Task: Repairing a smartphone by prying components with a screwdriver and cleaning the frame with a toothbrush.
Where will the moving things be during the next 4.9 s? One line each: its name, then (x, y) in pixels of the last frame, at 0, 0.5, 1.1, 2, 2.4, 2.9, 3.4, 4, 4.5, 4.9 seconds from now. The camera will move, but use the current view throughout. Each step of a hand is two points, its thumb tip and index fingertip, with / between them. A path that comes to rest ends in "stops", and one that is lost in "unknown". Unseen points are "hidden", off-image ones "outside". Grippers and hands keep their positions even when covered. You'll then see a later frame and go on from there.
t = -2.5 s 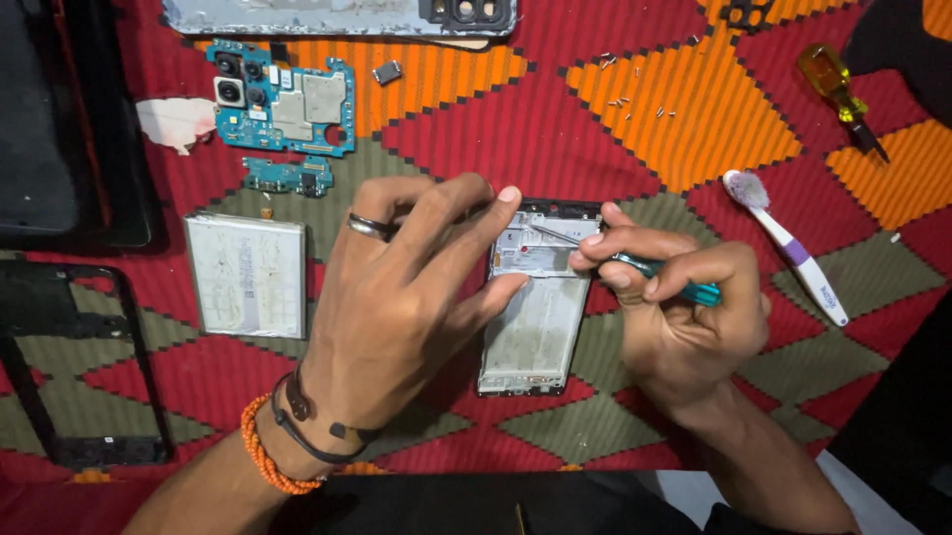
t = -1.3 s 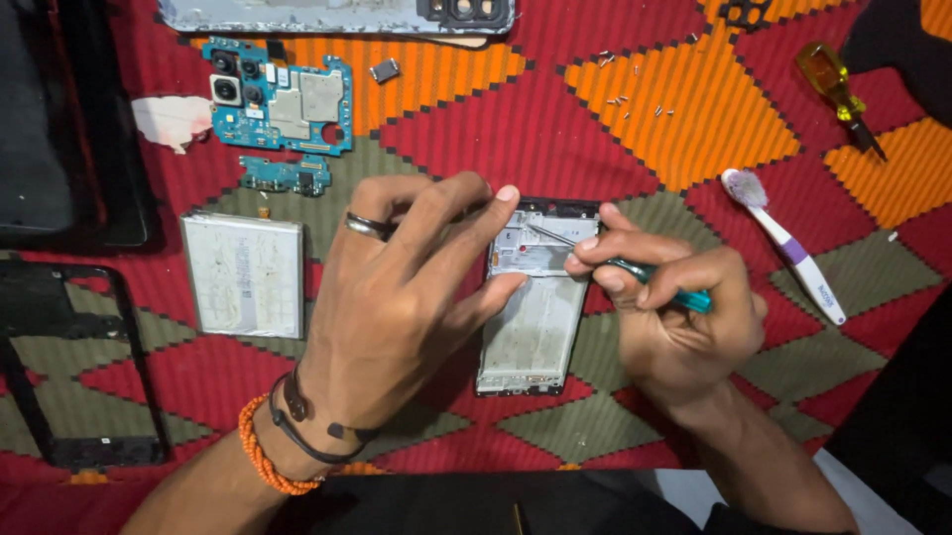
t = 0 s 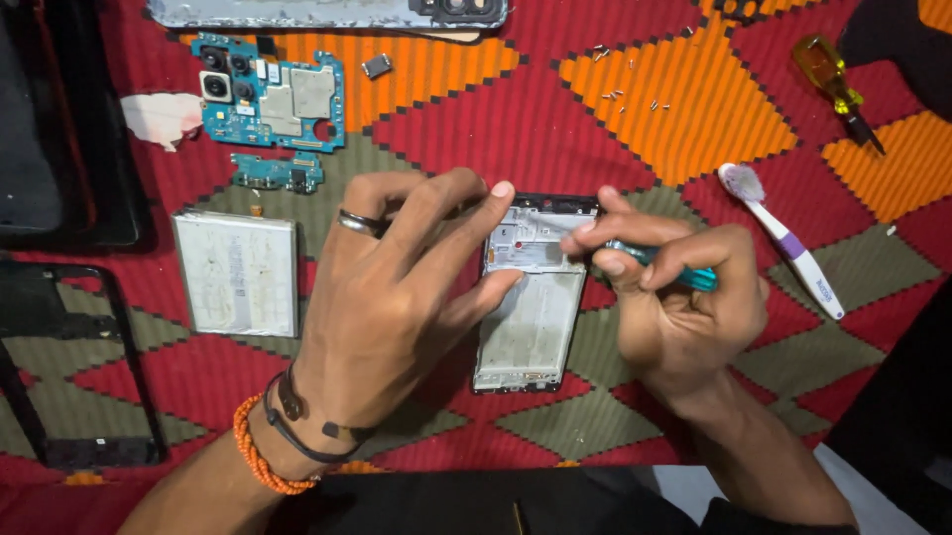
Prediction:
teal-handled screwdriver: (623, 250) (626, 248) (626, 251) (623, 250) (635, 242) (788, 282) (712, 389) (714, 411) (716, 426) (716, 426)
white and purple toothbrush: (785, 239) (785, 239) (785, 239) (785, 239) (785, 239) (785, 239) (785, 239) (785, 239) (946, 304) (893, 396)
silver phone display chassis: (531, 293) (532, 293) (532, 293) (530, 292) (530, 293) (528, 311) (570, 357) (605, 348) (684, 352) (812, 380)
left hand: (518, 262)/(499, 186) (518, 267)/(500, 187) (520, 262)/(500, 187) (517, 261)/(501, 181) (520, 264)/(500, 181) (512, 300)/(503, 218) (564, 361)/(585, 292) (613, 365)/(661, 300) (724, 360)/(755, 288) (886, 388)/(916, 329)
right hand: (606, 244)/(649, 276) (606, 249)/(651, 277) (609, 249)/(654, 278) (610, 245)/(650, 279) (628, 243)/(673, 265) (736, 269)/(750, 270) (649, 374)/(679, 315) (717, 381)/(733, 361) outside outside

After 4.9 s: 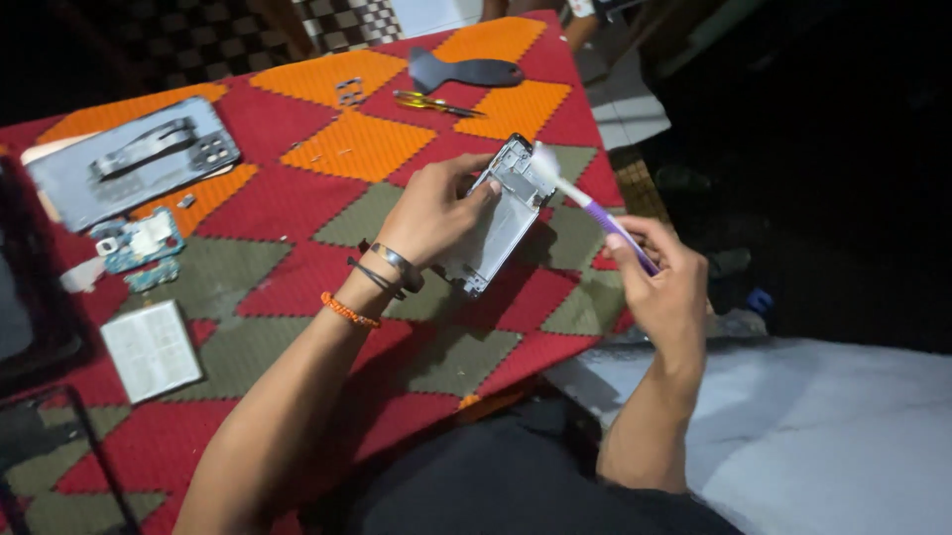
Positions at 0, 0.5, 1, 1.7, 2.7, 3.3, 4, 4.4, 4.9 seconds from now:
white and purple toothbrush: (595, 211) (661, 223) (625, 180) (387, 180) (384, 184) (385, 223) (401, 211) (380, 223) (391, 216)
silver phone display chassis: (497, 217) (554, 233) (487, 244) (312, 301) (153, 387) (310, 309) (306, 314) (313, 312) (307, 317)
left hand: (490, 187)/(496, 159) (566, 202)/(571, 180) (477, 221)/(483, 193) (274, 295)/(239, 273) (260, 433)/(313, 416) (306, 321)/(274, 234) (307, 281)/(269, 244) (312, 279)/(274, 246) (304, 281)/(269, 255)
right hand: (615, 239)/(611, 226) (677, 249)/(675, 239) (628, 215)/(633, 203) (395, 203)/(386, 195) (379, 201)/(369, 189) (383, 225)/(377, 215) (394, 219)/(380, 211) (376, 232)/(364, 222) (384, 236)/(369, 232)

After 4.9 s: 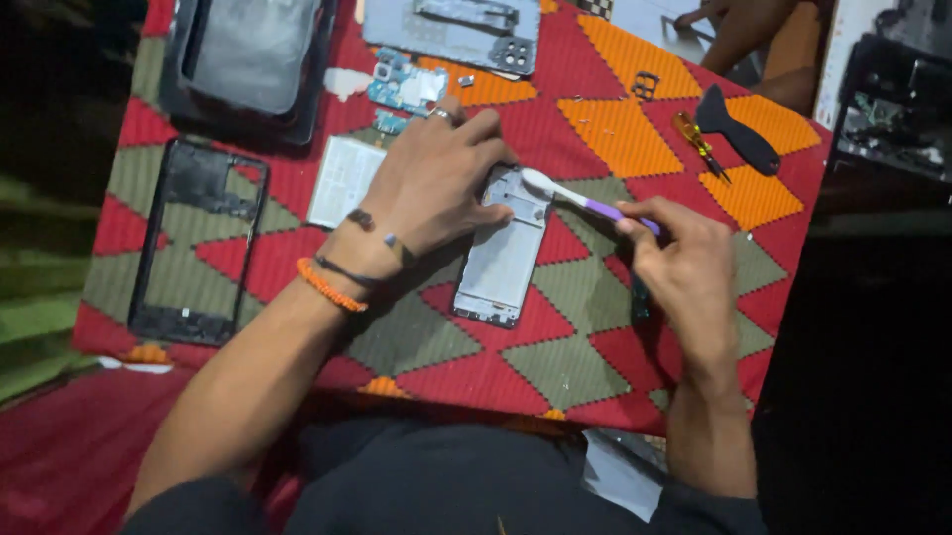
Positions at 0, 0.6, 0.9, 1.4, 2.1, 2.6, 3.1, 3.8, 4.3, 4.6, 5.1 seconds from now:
white and purple toothbrush: (593, 205) (583, 208) (580, 210) (599, 213) (574, 208) (603, 219) (580, 207) (583, 207) (571, 206) (564, 227) (572, 207)
left hand: (510, 212)/(503, 169) (513, 212)/(498, 164) (512, 213)/(504, 165) (514, 212)/(510, 166) (514, 214)/(503, 164) (511, 213)/(505, 162) (509, 213)/(503, 164) (499, 206)/(493, 162) (492, 220)/(502, 158) (458, 270)/(502, 151) (464, 289)/(501, 153)
right hand: (622, 226)/(617, 214) (615, 227)/(607, 212) (613, 228)/(603, 219) (619, 227)/(608, 217) (606, 227)/(600, 215) (632, 235)/(618, 224) (610, 228)/(601, 215) (612, 224)/(605, 211) (603, 224)/(597, 207) (599, 240)/(584, 216) (597, 233)/(586, 205)

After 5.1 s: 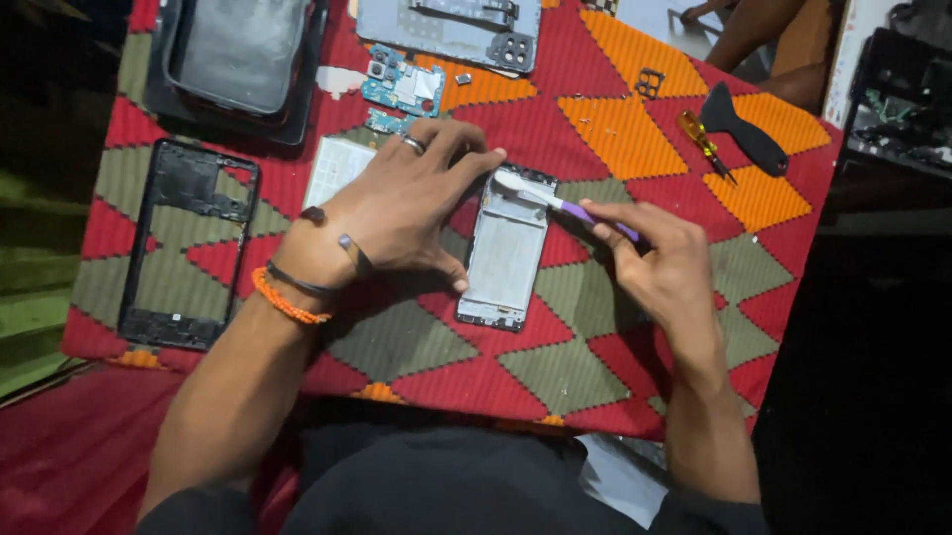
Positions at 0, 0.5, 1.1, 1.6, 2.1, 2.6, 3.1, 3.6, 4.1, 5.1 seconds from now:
white and purple toothbrush: (570, 208) (566, 207) (575, 218) (574, 230) (616, 236) (570, 225) (608, 206) (613, 210) (597, 201) (603, 205)
right hand: (595, 235)/(584, 206) (598, 238)/(579, 210) (604, 240)/(585, 215) (618, 248)/(594, 227) (646, 250)/(629, 232) (610, 244)/(590, 221) (632, 225)/(617, 200) (643, 230)/(629, 209) (623, 220)/(612, 195) (626, 225)/(621, 199)

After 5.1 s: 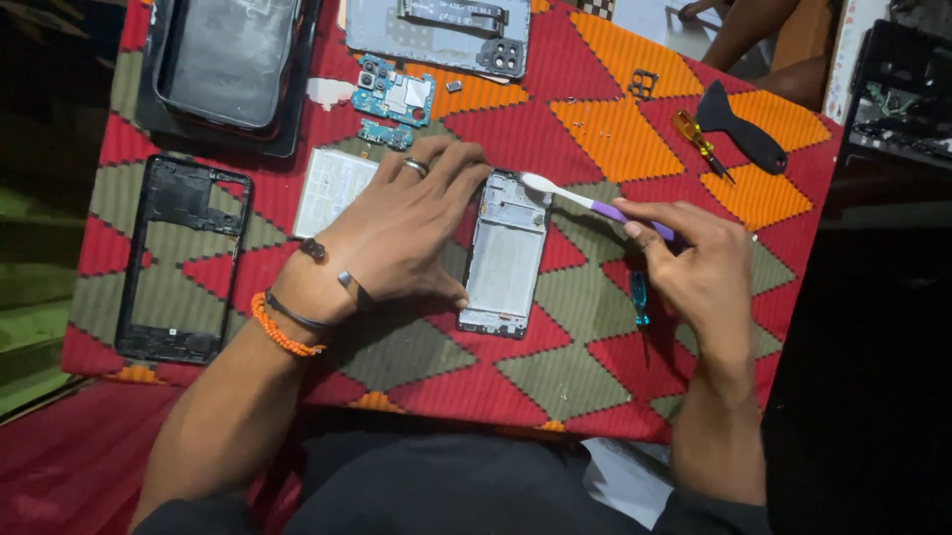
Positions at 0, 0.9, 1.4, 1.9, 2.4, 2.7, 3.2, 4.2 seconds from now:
white and purple toothbrush: (599, 207) (569, 218) (564, 234) (567, 237) (589, 239) (606, 217) (562, 238) (598, 235)
right hand: (623, 226)/(618, 200) (602, 238)/(584, 214) (607, 247)/(584, 223) (610, 250)/(588, 226) (627, 250)/(608, 227) (634, 244)/(619, 220) (606, 257)/(583, 236) (635, 251)/(612, 231)

